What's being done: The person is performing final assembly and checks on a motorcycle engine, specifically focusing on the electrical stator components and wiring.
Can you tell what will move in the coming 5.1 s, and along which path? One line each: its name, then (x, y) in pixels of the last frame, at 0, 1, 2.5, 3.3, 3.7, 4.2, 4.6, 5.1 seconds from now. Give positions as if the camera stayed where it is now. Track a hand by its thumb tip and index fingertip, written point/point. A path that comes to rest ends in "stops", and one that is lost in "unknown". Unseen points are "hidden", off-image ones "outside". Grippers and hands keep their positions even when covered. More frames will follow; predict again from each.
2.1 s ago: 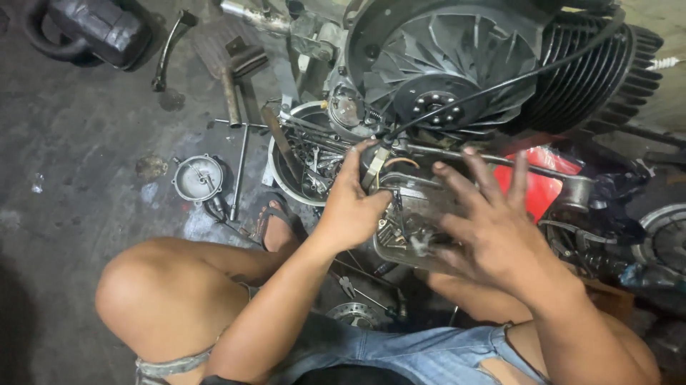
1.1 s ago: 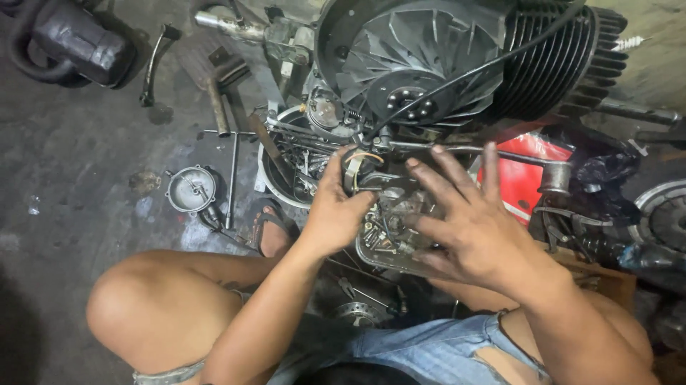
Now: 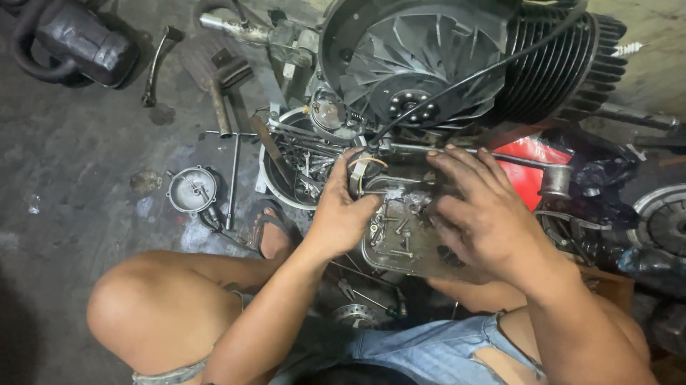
black ignition coil with metal bracket and cable: (359, 171) (358, 171) (357, 167) (360, 168) (365, 171) (362, 182) stops
clear plastic tray of bolts and nuts: (424, 233) (432, 238) (449, 235) (448, 237) (435, 241) (392, 250) (379, 255) (387, 261)
left hand: (374, 201)/(370, 149) (379, 196)/(371, 152) (375, 194)/(368, 147) (376, 197)/(372, 152) (380, 201)/(376, 161) (379, 207)/(371, 163) (373, 212)/(367, 163) (376, 215)/(366, 166)
right hand: (440, 229)/(446, 217) (450, 232)/(456, 221) (475, 219)/(472, 209) (468, 223)/(460, 210) (452, 224)/(450, 214) (416, 227)/(409, 208) (403, 230)/(391, 210) (391, 223)/(392, 215)

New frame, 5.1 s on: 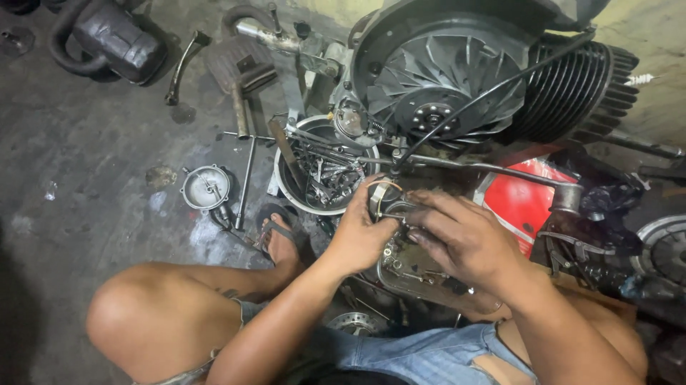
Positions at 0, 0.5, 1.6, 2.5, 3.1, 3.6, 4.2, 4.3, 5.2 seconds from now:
black ignition coil with metal bracket and cable: (381, 195) (377, 190) (379, 191) (363, 172) (378, 177) (389, 190) (400, 223) (394, 224) (391, 203)
clear plastic tray of bolts and nuts: (434, 265) (454, 256) (462, 265) (433, 266) (368, 251) (373, 272) stops
left hand: (396, 225)/(389, 177) (393, 219)/(389, 174) (396, 225)/(390, 179) (388, 202)/(360, 147) (393, 218)/(375, 160) (411, 224)/(396, 170) (406, 265)/(430, 192) (399, 264)/(421, 191) (406, 238)/(410, 167)
right hand: (414, 233)/(415, 226) (453, 230)/(454, 223) (461, 240)/(465, 237) (444, 234)/(434, 237) (387, 242)/(387, 242) (412, 207)/(406, 200) (402, 259)/(401, 257) (396, 256)/(396, 255) (409, 220)/(408, 223)

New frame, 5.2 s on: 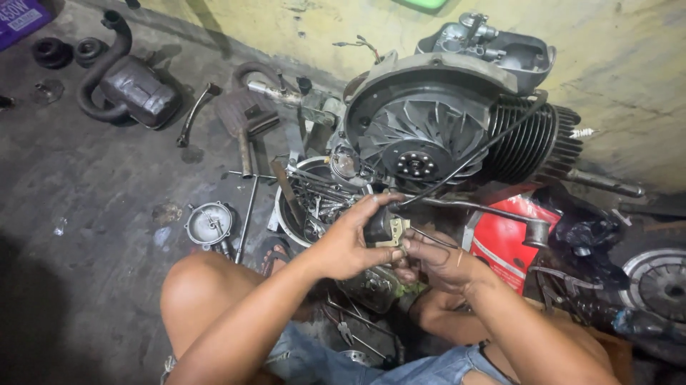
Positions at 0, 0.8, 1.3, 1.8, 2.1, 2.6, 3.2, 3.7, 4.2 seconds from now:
black ignition coil with metal bracket and cable: (386, 227) (385, 221) (388, 224) (389, 222) (387, 220) (389, 223) (388, 215) stops
left hand: (398, 255)/(401, 196) (400, 254)/(401, 197) (402, 256)/(402, 198) (403, 255)/(404, 199) (405, 257)/(404, 198) (405, 257)/(404, 197) (410, 246)/(399, 190) stops
right hand: (402, 242)/(402, 245) (405, 240)/(398, 237) (409, 244)/(400, 237) (406, 234)/(403, 245) (410, 239)/(404, 239) (407, 241)/(405, 241) (413, 228)/(402, 230) (417, 226)/(410, 224) (416, 228)/(411, 231)

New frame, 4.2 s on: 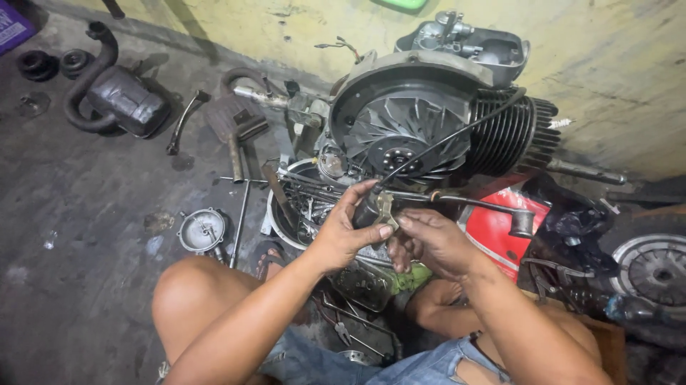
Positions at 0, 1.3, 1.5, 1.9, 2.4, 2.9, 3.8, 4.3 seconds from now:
black ignition coil with metal bracket and cable: (375, 210) (377, 205) (378, 205) (380, 209) (385, 211) (384, 207) (383, 186) (387, 184)
left hand: (397, 238)/(383, 186) (393, 232)/(382, 184) (394, 232)/(382, 185) (390, 218)/(383, 185) (391, 204)/(395, 190) (391, 203)/(393, 184) (381, 185)/(394, 178) (385, 184)/(397, 180)
right hand: (402, 223)/(398, 226) (403, 222)/(397, 217) (400, 221)/(396, 217) (405, 215)/(401, 215) (406, 209)/(402, 217) (401, 215)/(400, 208) (398, 200)/(398, 190) (404, 194)/(397, 195)

